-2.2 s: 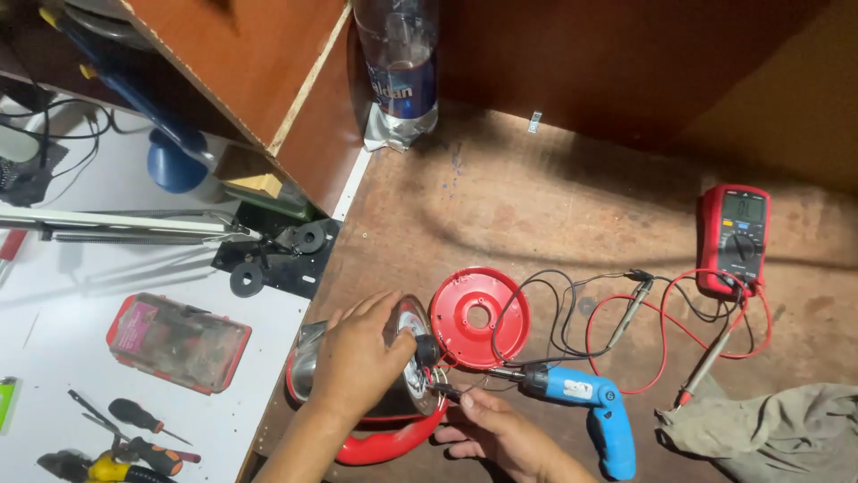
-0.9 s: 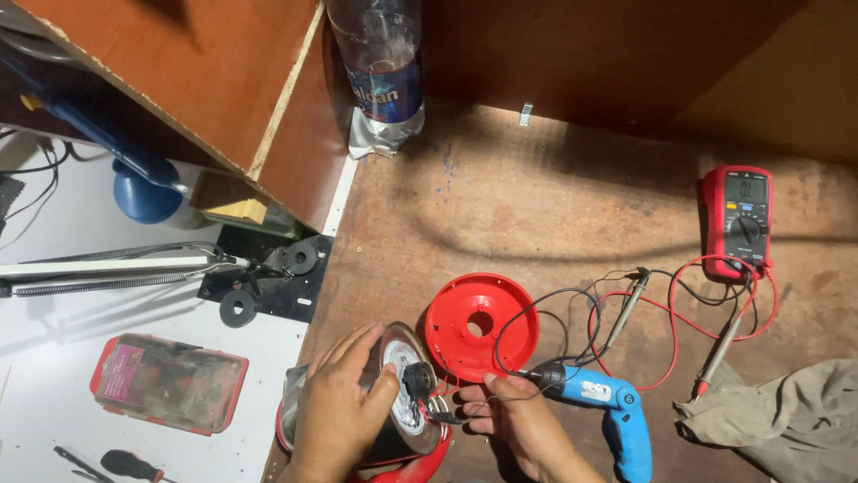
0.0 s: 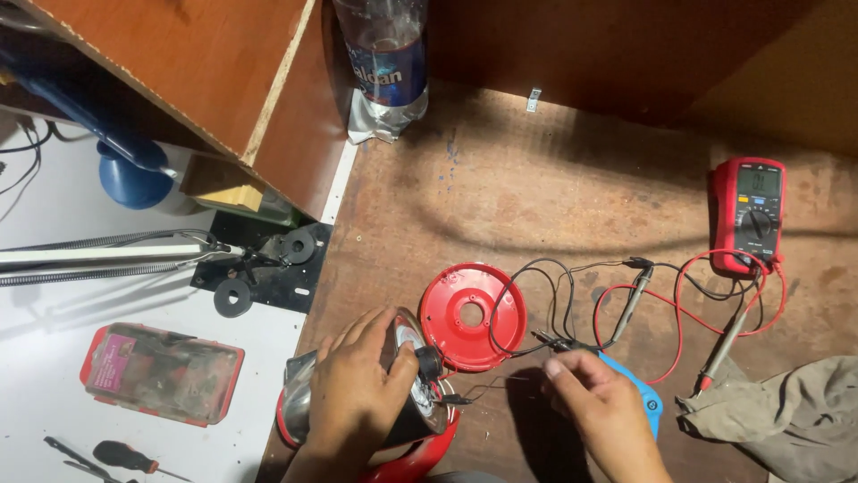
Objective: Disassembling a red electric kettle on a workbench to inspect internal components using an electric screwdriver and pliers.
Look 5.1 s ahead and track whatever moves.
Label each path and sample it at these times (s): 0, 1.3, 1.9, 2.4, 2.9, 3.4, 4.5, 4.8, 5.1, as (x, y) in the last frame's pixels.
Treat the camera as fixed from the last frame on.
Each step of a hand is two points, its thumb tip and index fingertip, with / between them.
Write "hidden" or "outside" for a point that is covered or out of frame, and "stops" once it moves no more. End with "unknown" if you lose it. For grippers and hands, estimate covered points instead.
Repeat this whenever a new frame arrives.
red and steel electric kettle: (365, 396) (357, 386) (365, 374) (369, 394) (393, 396) (399, 390) (401, 403) stops
blue electric screwdriver: (625, 380) (625, 380) (653, 391) (754, 405) (723, 389) stops
thin black alligator clip lead: (554, 329) (569, 294) (555, 322) (555, 322) (573, 327) (549, 332) (583, 321) (599, 264) (621, 283)
black test lead with grey probe: (630, 306) (532, 308) (656, 308) (656, 308) (656, 308) (656, 308) (656, 308) (656, 308) (650, 314)
left hand: (406, 349)/(394, 311) (410, 353)/(397, 311) (407, 348)/(394, 307) (392, 335)/(387, 308) (381, 336)/(375, 314) (378, 339)/(374, 318) (385, 351)/(378, 326) (382, 346)/(376, 321) (378, 343)/(372, 319)
right hand: (552, 366)/(548, 386) (609, 267)/(603, 258) (653, 418)/(665, 372) (670, 389)/(687, 358) (490, 417)/(479, 383) (431, 408)/(454, 401) (486, 366)/(498, 368) (579, 290)/(587, 250) (513, 375)/(506, 348)

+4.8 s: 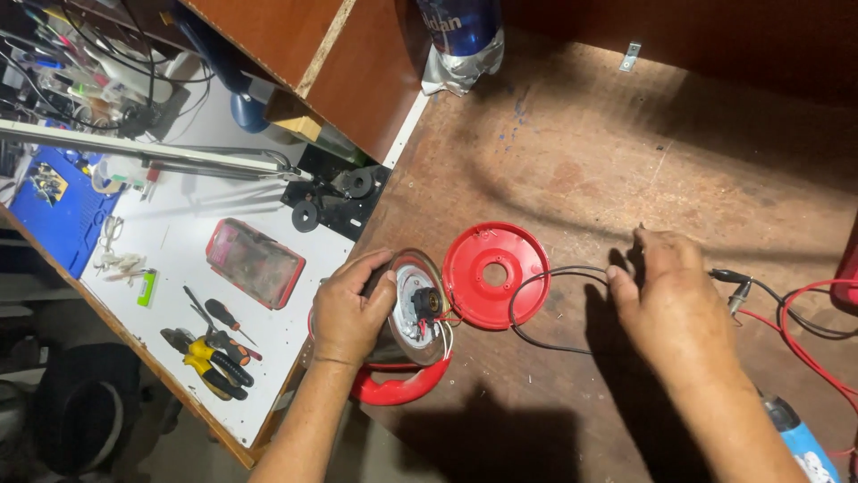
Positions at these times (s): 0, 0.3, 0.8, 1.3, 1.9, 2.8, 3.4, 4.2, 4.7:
red and steel electric kettle: (393, 325) (391, 326) (391, 324) (392, 322) (383, 321) (364, 317) (378, 318) (391, 326) (390, 328)
thin black alligator clip lead: (638, 248) (670, 273) stops
black test lead with grey probe: (735, 302) (718, 330) (725, 316) (658, 277) (701, 311) stops
left hand: (389, 275)/(392, 253) (387, 272)/(390, 251) (389, 273)/(391, 252) (388, 272)/(390, 251) (352, 239)/(361, 225) (291, 399)/(335, 364) (338, 395)/(328, 407) (388, 413)/(385, 406) (379, 395)/(371, 412)
right hand: (612, 275)/(640, 234) (526, 347)/(528, 320) (602, 314)/(594, 298) (679, 277)/(700, 236) (439, 394)/(428, 356) (428, 370)/(428, 361) (442, 378)/(438, 363) (438, 382)/(433, 371) (438, 384)/(435, 370)

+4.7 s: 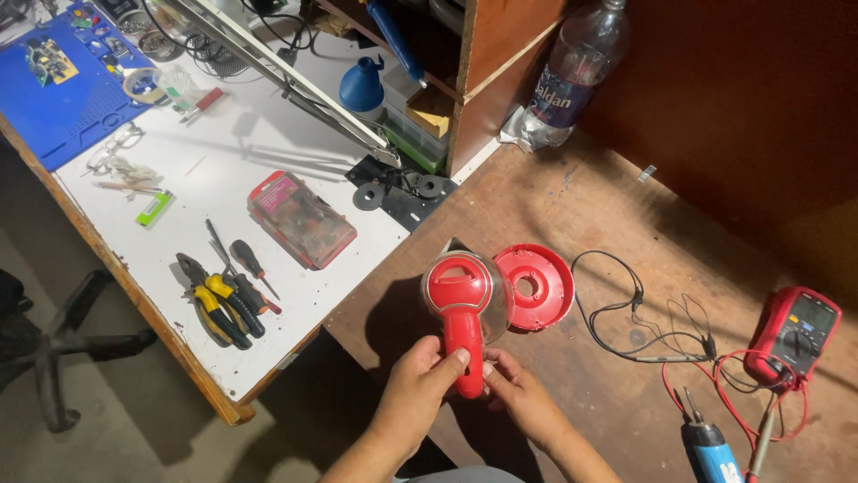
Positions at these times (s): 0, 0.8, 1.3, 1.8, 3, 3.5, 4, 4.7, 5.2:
red and steel electric kettle: (464, 306) (457, 323) (442, 337) (419, 316) (447, 319) (433, 306) stops
blue electric screwdriver: (713, 455) (713, 455) (713, 455) (713, 455) (716, 470) (658, 434) (584, 389) (568, 398) (556, 389)
left hand: (466, 353)/(452, 368) (460, 382)/(427, 375) (424, 348)/(372, 302) (372, 319)/(378, 320) (465, 359)/(447, 302) (478, 354)/(466, 288) (476, 367)/(464, 293) (474, 368)/(466, 294) (469, 369)/(465, 295)
right hand: (482, 367)/(472, 358) (492, 382)/(477, 374) (485, 419)/(485, 378) (464, 404)/(463, 350) outside unknown

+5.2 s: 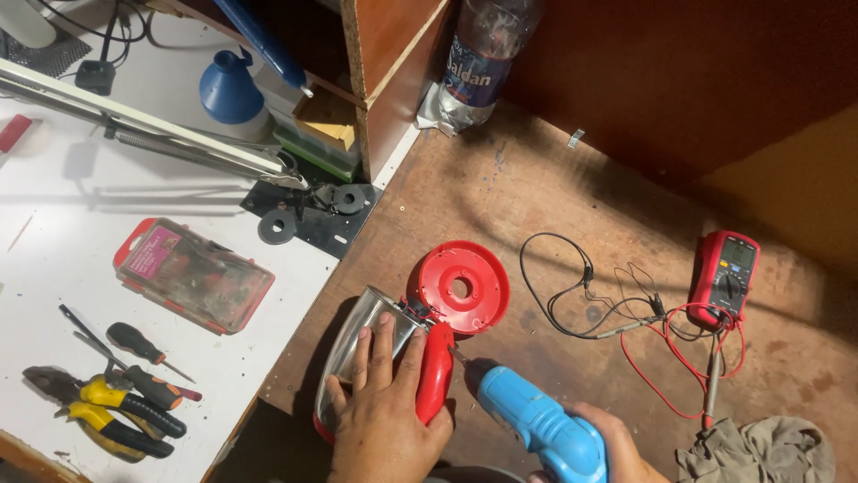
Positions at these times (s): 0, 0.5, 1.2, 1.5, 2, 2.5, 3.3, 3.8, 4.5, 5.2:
red and steel electric kettle: (382, 357) (382, 357) (380, 357) (381, 357) (381, 358) (382, 358) (392, 355) (400, 358) (405, 370) (398, 366)
blue electric screwdriver: (539, 419) (534, 419) (534, 420) (535, 423) (534, 424) (567, 424) (607, 415) (585, 392) stops
left hand: (443, 415)/(421, 333) (438, 415)/(420, 331) (437, 413)/(419, 332) (437, 414)/(420, 332) (438, 413)/(421, 333) (447, 410)/(423, 335) (438, 403)/(414, 333) (438, 399)/(413, 331) (436, 390)/(411, 319) (423, 387)/(400, 317)
right hand: (531, 473)/(577, 399) (532, 468)/(573, 394) (531, 474)/(564, 392) (530, 477)/(565, 394) (531, 482)/(573, 402) outside/(598, 409) (613, 430)/(641, 405) (529, 363)/(526, 364) (483, 393)/(480, 402) (526, 343)/(515, 342)

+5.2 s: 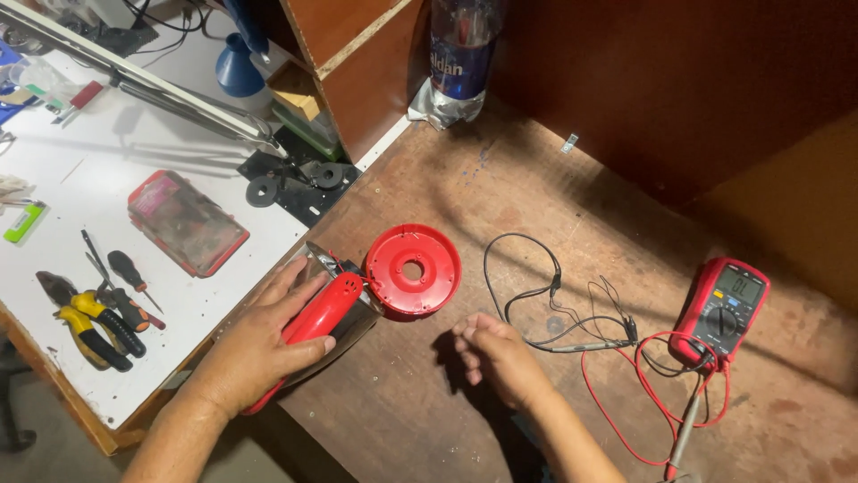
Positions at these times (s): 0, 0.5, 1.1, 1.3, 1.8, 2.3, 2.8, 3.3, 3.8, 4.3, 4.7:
red and steel electric kettle: (311, 319) (315, 314) (321, 307) (319, 307) (317, 311) (322, 309) (317, 322) (319, 335) (305, 307) (309, 300) (315, 290)
blue electric screwdriver: (523, 400) (523, 400) (523, 400) (523, 400) (523, 400) (523, 400) (545, 417) (644, 474) stops
red digital multimeter: (719, 314) (719, 314) (719, 314) (716, 313) (791, 325) (780, 322) stops
thin black alligator clip lead: (597, 302) (597, 302) (618, 326) (659, 340) (771, 378) (761, 380) stops
black test lead with grey probe: (597, 346) (597, 346) (613, 342) (602, 370) (787, 422) (700, 398) stops
red test lead with grey probe: (685, 429) (685, 429) (685, 429) (698, 397) (840, 443) (784, 434) stops
left hand: (330, 344)/(326, 276) (330, 345)/(327, 275) (312, 357)/(310, 279) (311, 352)/(310, 277) (309, 353)/(310, 281) (328, 361)/(325, 284) (355, 381)/(347, 305) (355, 421)/(363, 344) (316, 364)/(312, 324) (276, 341)/(262, 294) (266, 326)/(273, 278)
right hand: (465, 335)/(456, 333) (479, 318)/(492, 328) (564, 237)/(557, 237) (633, 271)/(631, 273) (676, 296)/(675, 302) (542, 240)/(536, 224) (537, 429)/(550, 391) (527, 436)/(546, 400) (374, 331)/(375, 331) (361, 326)/(389, 275) (369, 262)/(370, 255)

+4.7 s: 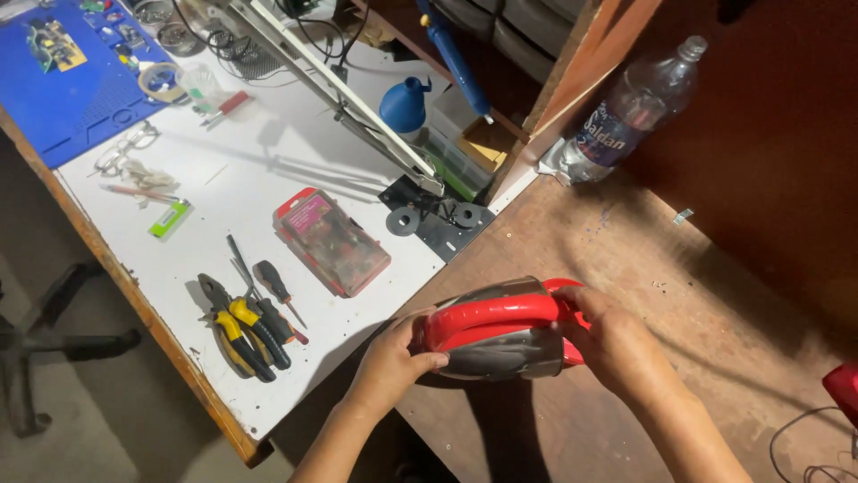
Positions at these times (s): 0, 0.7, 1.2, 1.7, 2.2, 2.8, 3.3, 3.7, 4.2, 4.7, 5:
red and steel electric kettle: (493, 333) (499, 334) (543, 363) (593, 393) (565, 414) (540, 423) (538, 429) (552, 429) (563, 423) stops
left hand: (444, 361)/(441, 313) (451, 379)/(454, 309) (493, 410)/(484, 327) (577, 430)/(593, 346) (544, 431)/(524, 369) (507, 454)/(476, 417) (504, 459)/(475, 444) (527, 474)/(506, 447) (581, 455)/(559, 416) (588, 471)/(559, 414) (579, 464)/(550, 416)
right hand: (559, 316)/(549, 307) (565, 312)/(548, 289) (616, 357)/(605, 339) (643, 418)/(670, 368) (610, 447)/(617, 399) (571, 481)/(576, 444) outside/(564, 446) outside/(574, 441) (595, 478)/(604, 415) outside/(624, 452) outside/(631, 443)

